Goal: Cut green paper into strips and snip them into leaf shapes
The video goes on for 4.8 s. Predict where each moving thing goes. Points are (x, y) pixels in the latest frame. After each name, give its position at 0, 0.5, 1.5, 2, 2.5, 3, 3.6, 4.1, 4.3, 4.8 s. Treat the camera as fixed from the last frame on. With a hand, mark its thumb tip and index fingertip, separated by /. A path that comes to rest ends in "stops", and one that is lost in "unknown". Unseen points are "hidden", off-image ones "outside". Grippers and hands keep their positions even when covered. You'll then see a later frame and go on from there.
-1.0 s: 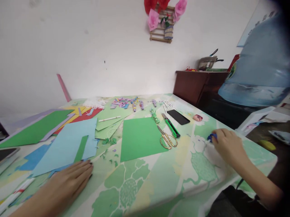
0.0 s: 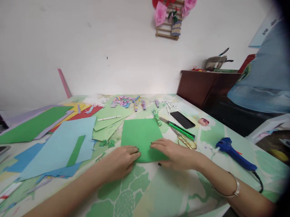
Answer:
left hand: (133, 161)/(143, 159) (134, 149)/(135, 151) (129, 148)/(119, 150) (127, 149)/(119, 151) (123, 149)/(117, 153) (133, 154)/(146, 152) (135, 154)/(149, 153) (134, 154)/(151, 153) (135, 154)/(151, 153) (131, 150)/(128, 146)
right hand: (161, 162)/(153, 149) (160, 144)/(156, 145) (161, 143)/(164, 144) (163, 144)/(165, 144) (164, 144)/(167, 145) (164, 144)/(168, 145) (169, 145)/(168, 144) (168, 139)/(169, 143) (165, 141)/(170, 146) (166, 147)/(169, 147)

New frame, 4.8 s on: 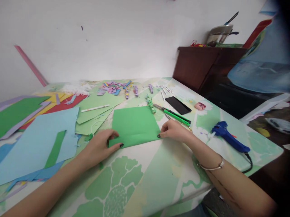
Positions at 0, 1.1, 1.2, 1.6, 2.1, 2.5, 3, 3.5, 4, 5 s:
left hand: (121, 143)/(119, 138) (113, 143)/(106, 150) (114, 143)/(106, 150) (113, 143)/(106, 150) (112, 143)/(105, 149) (112, 142)/(110, 145) (125, 149)/(135, 146) (128, 152)/(141, 144) (126, 153)/(138, 145) (95, 164)/(114, 150)
right hand: (161, 136)/(163, 136) (163, 134)/(165, 137) (163, 134)/(164, 137) (163, 135)/(164, 138) (164, 135)/(164, 137) (164, 135)/(164, 136) (161, 133)/(155, 131) (147, 145)/(144, 142) (147, 151)/(143, 143) (170, 148)/(163, 141)

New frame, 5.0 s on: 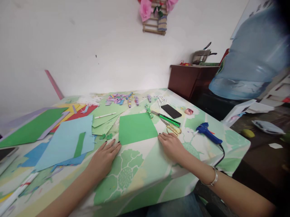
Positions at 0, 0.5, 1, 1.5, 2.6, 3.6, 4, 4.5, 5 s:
green utility knife: (168, 119) (166, 119) (166, 116) (173, 131) (176, 135) (174, 138) (174, 139) (171, 138) (169, 139)
left hand: (108, 154)/(121, 146) (111, 146)/(118, 144) (138, 135)/(138, 136) (136, 135)/(138, 135) (140, 134)/(154, 133) (145, 134)/(154, 132) stops
right hand: (164, 143)/(158, 139) (172, 125)/(172, 123) (169, 121)/(169, 117) (185, 135)/(178, 130) (188, 136)/(179, 134) (186, 140)/(177, 136) (185, 140)/(177, 136) (183, 140)/(174, 135) (181, 140)/(172, 136)

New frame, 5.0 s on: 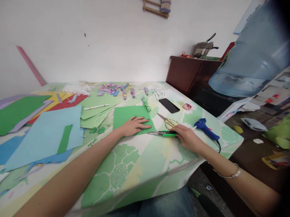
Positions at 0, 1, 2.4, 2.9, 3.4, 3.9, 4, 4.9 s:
left hand: (142, 129)/(152, 127) (141, 128)/(151, 119) (133, 132)/(127, 134) (129, 135)/(137, 133) (127, 134)/(138, 132) stops
right hand: (179, 135)/(170, 131) (176, 136)/(167, 132) (179, 135)/(171, 131) (177, 134)/(168, 130) (176, 134)/(167, 131) (175, 134)/(165, 131) (175, 134)/(165, 132) (174, 134)/(163, 133)

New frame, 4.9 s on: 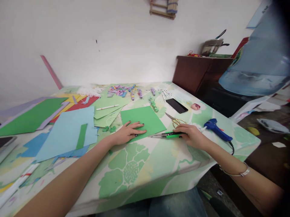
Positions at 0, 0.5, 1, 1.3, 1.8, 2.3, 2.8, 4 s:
green paper sheet: (142, 122) (142, 122) (142, 121) (141, 122) (142, 122) (142, 122) (142, 121) (145, 117)
green utility knife: (170, 135) (174, 133) (167, 136) (166, 136) (167, 137) (164, 138) (178, 135) (145, 117)
left hand: (135, 134)/(146, 132) (135, 134)/(146, 132) (136, 134)/(146, 130) (136, 133)/(146, 131) (135, 133)/(146, 131) (135, 134)/(146, 131) (136, 135)/(144, 126) (135, 134)/(139, 132)
right hand: (182, 134)/(172, 133) (186, 134)/(176, 131) (179, 136)/(169, 133) (179, 136)/(169, 133) (179, 137)/(169, 134) (177, 138)/(167, 135) (191, 139)/(181, 133) (142, 126)/(143, 128)

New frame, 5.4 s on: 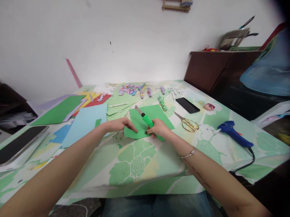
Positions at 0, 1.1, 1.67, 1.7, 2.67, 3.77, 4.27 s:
green utility knife: (147, 119) (147, 120) (149, 120) (149, 120) hidden (174, 147) (168, 150)
green paper strip: (135, 134) (141, 134) (142, 132) (142, 132) (143, 134) (135, 137) (133, 137)
left hand: (128, 132)/(138, 133) (137, 134)/(144, 136) (139, 136)/(148, 136) (139, 136)/(148, 136) (137, 136)/(148, 134) (138, 138)/(144, 135) (131, 139)/(141, 136)

